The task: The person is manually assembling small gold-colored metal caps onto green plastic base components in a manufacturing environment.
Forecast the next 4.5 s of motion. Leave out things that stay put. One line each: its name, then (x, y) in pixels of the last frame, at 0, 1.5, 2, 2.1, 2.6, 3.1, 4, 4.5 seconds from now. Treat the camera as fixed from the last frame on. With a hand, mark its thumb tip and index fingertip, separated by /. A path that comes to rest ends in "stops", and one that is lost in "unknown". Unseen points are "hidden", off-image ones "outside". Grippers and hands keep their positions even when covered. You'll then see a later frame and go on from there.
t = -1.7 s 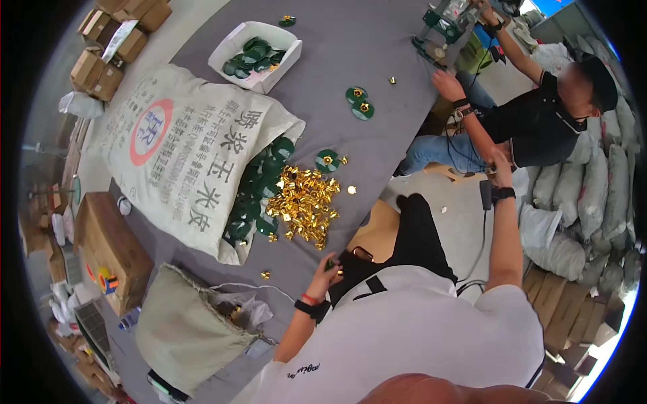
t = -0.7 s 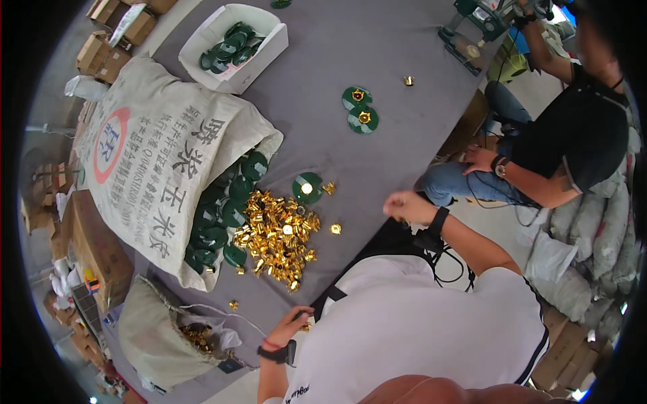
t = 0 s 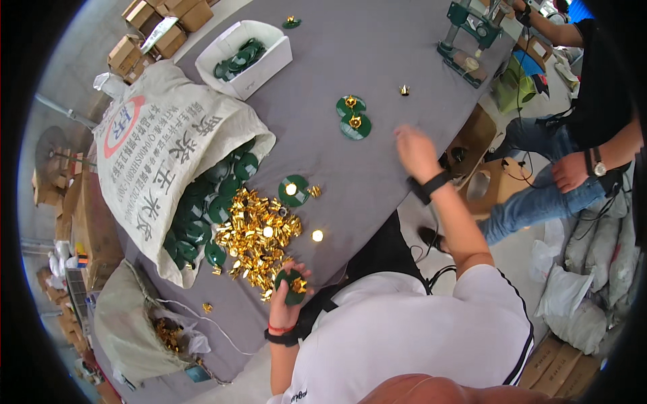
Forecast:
green disc with gold cap: (293, 287) (361, 104) stops
green disc with gold cap: (293, 190) (293, 190) (293, 190) (293, 190) (308, 169) (343, 98) stops
gold metal cap: (403, 91) (347, 201) (337, 211) (334, 214) (352, 211) (381, 204) (216, 176) hidden
left hand: (279, 281)/(290, 263) (267, 221)/(275, 210) (324, 230)/(310, 214) (311, 218)/(294, 203) (306, 164)/(295, 165) (352, 112)/(335, 99) (202, 238)/(187, 230) (190, 188)/(177, 181)
right hand: (397, 139)/(396, 134) (352, 205)/(353, 208) (344, 212)/(345, 215) (342, 211)/(343, 215) (358, 212)/(359, 217) (387, 207)/(385, 211) (223, 170)/(231, 168) (224, 148)/(234, 149)

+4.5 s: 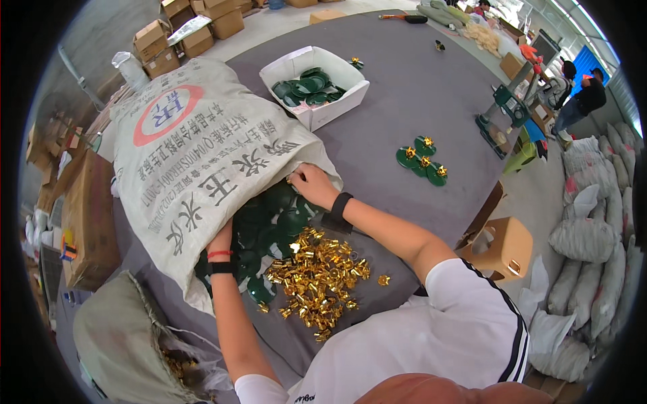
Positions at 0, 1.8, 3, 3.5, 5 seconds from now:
gold metal cap: hidden (344, 280) (373, 220) (380, 149) (380, 149)
stack of green discs: hidden (318, 297) (319, 291) (321, 285) (326, 277)
left hand: (233, 210)/(217, 199) (327, 307)/(320, 295) (322, 299)/(318, 287) (324, 293)/(324, 279) (336, 292)/(313, 280)
right hand: (292, 178)/(299, 180) (351, 289)/(353, 286) (379, 221)/(377, 226) (354, 297)/(346, 278) (341, 276)/(343, 281)

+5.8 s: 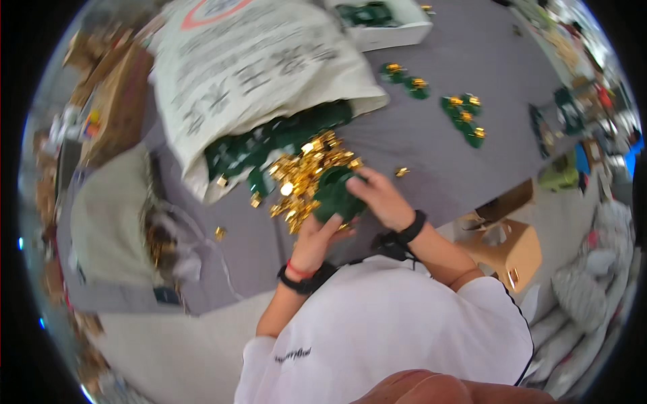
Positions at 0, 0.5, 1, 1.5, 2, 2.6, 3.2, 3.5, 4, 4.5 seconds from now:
stack of green discs: (339, 195) (335, 200) (358, 197) (311, 185) (318, 189) (338, 191) (344, 207) (313, 225) (287, 237) (291, 231)
left hand: (337, 216)/(343, 200) (330, 209)/(317, 189) (335, 189)/(335, 177) (299, 169)/(318, 157) (297, 165)/(324, 155) (307, 166)/(347, 169) (319, 196)/(348, 188) (305, 222)/(321, 199) (270, 232)/(292, 210) (273, 225)/(299, 204)
right hand: (350, 182)/(341, 184) (347, 183)/(332, 182) (394, 174)/(395, 155) (576, 181)/(577, 181) (626, 188)/(625, 186) (384, 172)/(382, 153) (351, 223)/(350, 189) (350, 178)/(348, 155) (312, 120)/(319, 97) (335, 97)/(329, 79)

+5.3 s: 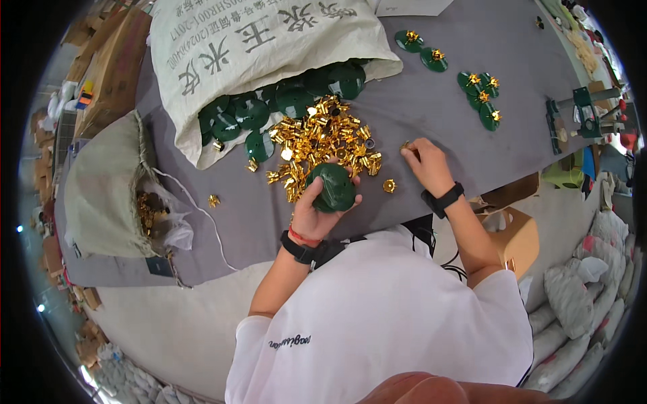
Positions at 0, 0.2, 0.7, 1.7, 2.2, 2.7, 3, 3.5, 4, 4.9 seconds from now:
stack of green discs: (332, 188) (336, 190) (342, 199) (342, 207) (340, 195) (339, 195) (341, 191) (346, 198) (325, 188) (336, 196)
gold metal cap: (407, 146) (362, 181) (361, 201) (429, 87) stops
gold metal cap: (389, 186) (389, 186) (389, 186) (359, 206) (417, 103) stops
left hand: (315, 178)/(337, 160) (328, 183)/(337, 161) (359, 207)/(340, 169) (343, 193)/(351, 181) (339, 180)/(346, 167) (334, 178)/(346, 169) (321, 170)/(353, 167) (361, 204)/(345, 168) (301, 174)/(330, 156) (316, 169)/(353, 173)
right hand: (403, 153)/(409, 148) (370, 186)/(372, 185) (367, 200)/(367, 204) (361, 211)/(358, 194) (406, 152)/(406, 145) (358, 188)/(364, 185) (360, 188)/(357, 188) (365, 198)/(364, 197) (387, 165)/(384, 156) (357, 209)/(359, 204)

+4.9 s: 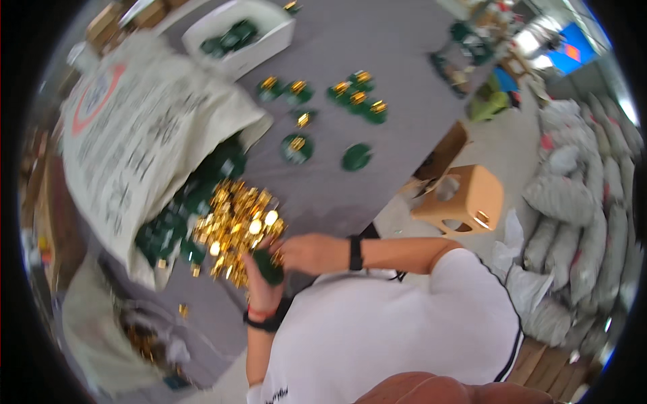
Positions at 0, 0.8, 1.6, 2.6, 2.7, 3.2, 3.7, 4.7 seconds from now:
gold metal cap: hidden hidden (284, 255) (284, 258) (284, 259) (283, 179) (258, 172) hidden
left hand: (239, 253)/(272, 238) (247, 260)/(263, 234) (244, 256)/(269, 229) (232, 268)/(266, 229) (244, 273)/(263, 230) (247, 270)/(213, 249) (260, 291)/(222, 287) (178, 279)/(166, 285)
right hand: (289, 267)/(288, 263) (284, 268)/(292, 265) (290, 264)/(294, 258) (288, 267)/(292, 260) (289, 270)/(294, 259) (284, 196)/(287, 192) (286, 148)/(277, 137) (308, 112)/(304, 94)

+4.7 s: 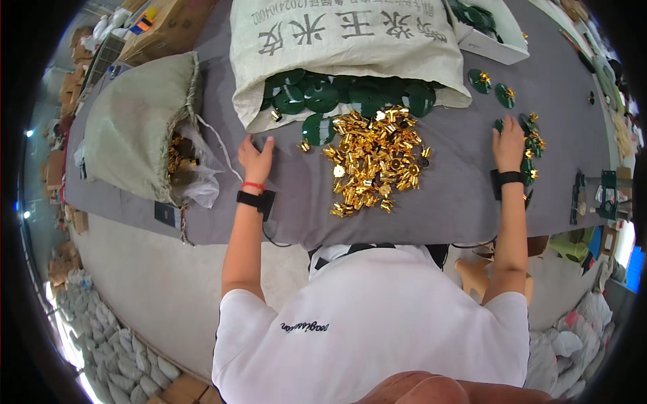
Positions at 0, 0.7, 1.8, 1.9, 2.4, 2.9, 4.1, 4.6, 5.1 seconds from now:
bunch of green discs: hidden (376, 75) (373, 165) (373, 182) (395, 204) (394, 205) (360, 163) (377, 172) (385, 164)
left hand: (272, 139)/(252, 133) (336, 135)/(325, 121) (327, 140)/(343, 129) (341, 143)/(357, 128) (347, 160)/(376, 142) (344, 151)/(383, 148) (356, 174)/(347, 134) (336, 155)/(377, 149) (368, 168)/(372, 152)
right hand: (494, 128)/(504, 114) (369, 85)/(387, 67) (384, 175)/(377, 146) (384, 192)/(375, 162) (414, 213)/(396, 175) (422, 202)/(387, 183) (427, 174)/(440, 145) (377, 191)/(383, 161) (398, 175)/(403, 150)

